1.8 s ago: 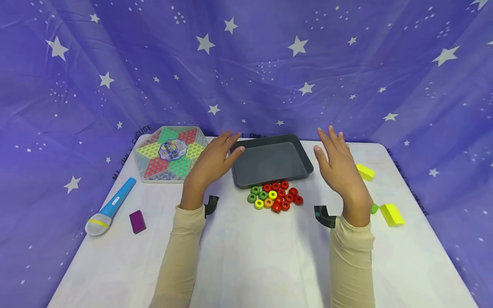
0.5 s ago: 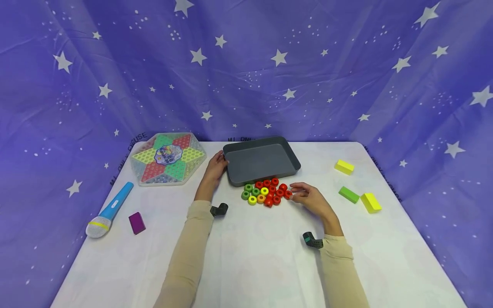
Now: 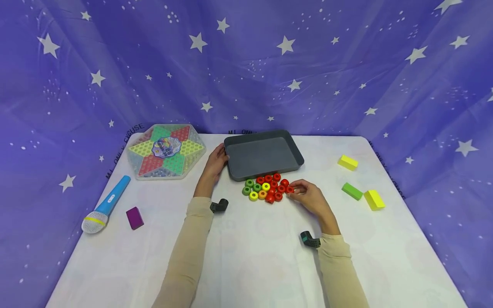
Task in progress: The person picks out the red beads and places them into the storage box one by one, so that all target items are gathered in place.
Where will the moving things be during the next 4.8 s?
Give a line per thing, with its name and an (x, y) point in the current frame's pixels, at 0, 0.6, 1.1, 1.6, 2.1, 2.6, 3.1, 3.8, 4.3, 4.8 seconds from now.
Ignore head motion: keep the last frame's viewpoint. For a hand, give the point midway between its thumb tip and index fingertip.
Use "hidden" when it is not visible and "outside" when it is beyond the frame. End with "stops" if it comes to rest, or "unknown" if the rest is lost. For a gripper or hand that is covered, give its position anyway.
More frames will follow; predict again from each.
red ring bead: (290, 190) (291, 177) (272, 152) (258, 146) (245, 146) stops
right hand: (292, 193) (293, 179) (275, 153) (260, 147) (247, 147) (247, 147) (247, 146) (263, 134) (294, 152) (296, 179)

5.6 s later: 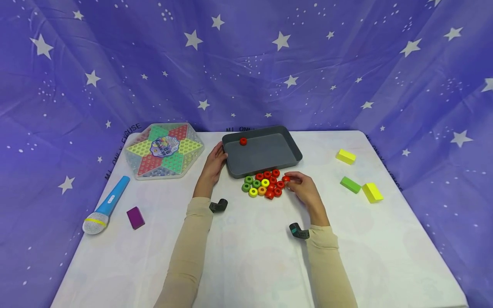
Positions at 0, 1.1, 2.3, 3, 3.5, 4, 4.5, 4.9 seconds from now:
red ring bead: (286, 180) (293, 169) (265, 146) (257, 143) stops
right hand: (288, 180) (296, 168) (270, 144) (260, 142) (259, 142) (263, 136) (269, 130) (281, 141)

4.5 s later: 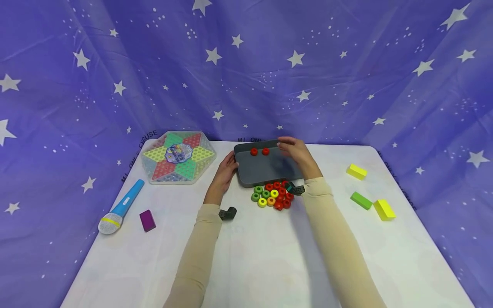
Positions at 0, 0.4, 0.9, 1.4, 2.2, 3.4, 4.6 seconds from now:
red ring bead: (290, 197) (290, 197) (290, 197) (290, 197) (290, 197) (288, 159) (281, 152)
right hand: (280, 141) (292, 152) (298, 177) (294, 195) (291, 199) (291, 157) (283, 150)

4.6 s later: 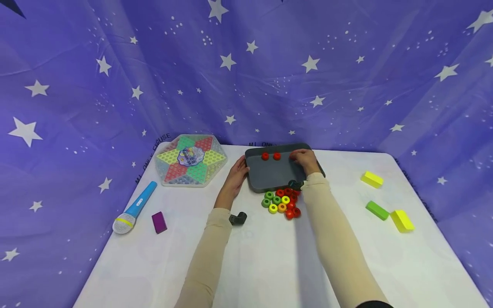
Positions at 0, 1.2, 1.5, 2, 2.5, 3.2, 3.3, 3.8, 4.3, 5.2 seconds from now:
red ring bead: (297, 212) (297, 212) (297, 212) (297, 212) (297, 212) (297, 212) (297, 212) (298, 211) (298, 210) (309, 183)
right hand: (295, 155) (297, 146) (298, 144) (302, 160) (304, 188) (302, 207) (301, 209) (299, 213) (298, 213) (312, 182)

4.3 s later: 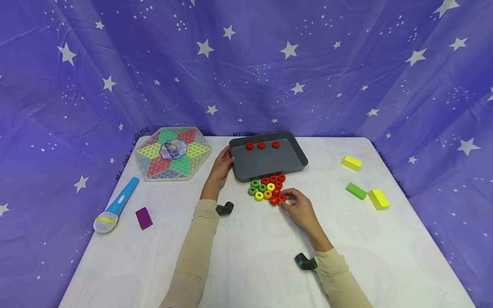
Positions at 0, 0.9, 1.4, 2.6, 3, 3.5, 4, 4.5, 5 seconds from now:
red ring bead: (283, 198) (293, 170) (287, 154) (281, 150) stops
right hand: (283, 200) (295, 170) (290, 152) (283, 150) (286, 150) (285, 150) (284, 145) (285, 146) (289, 166)

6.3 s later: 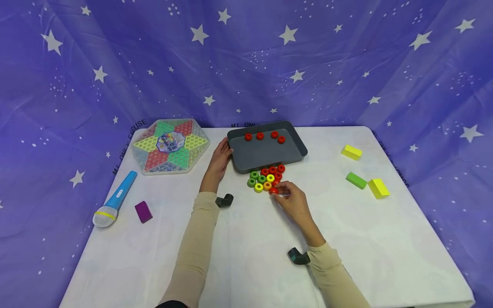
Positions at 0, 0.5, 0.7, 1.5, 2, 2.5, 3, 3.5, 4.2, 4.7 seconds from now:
red ring bead: (273, 191) (275, 189) (275, 188) (269, 166) (256, 148) (249, 144) (241, 145) stops
right hand: (276, 193) (277, 191) (277, 190) (270, 164) (257, 146) (252, 141) (244, 141) (244, 141) (259, 132) (269, 144)

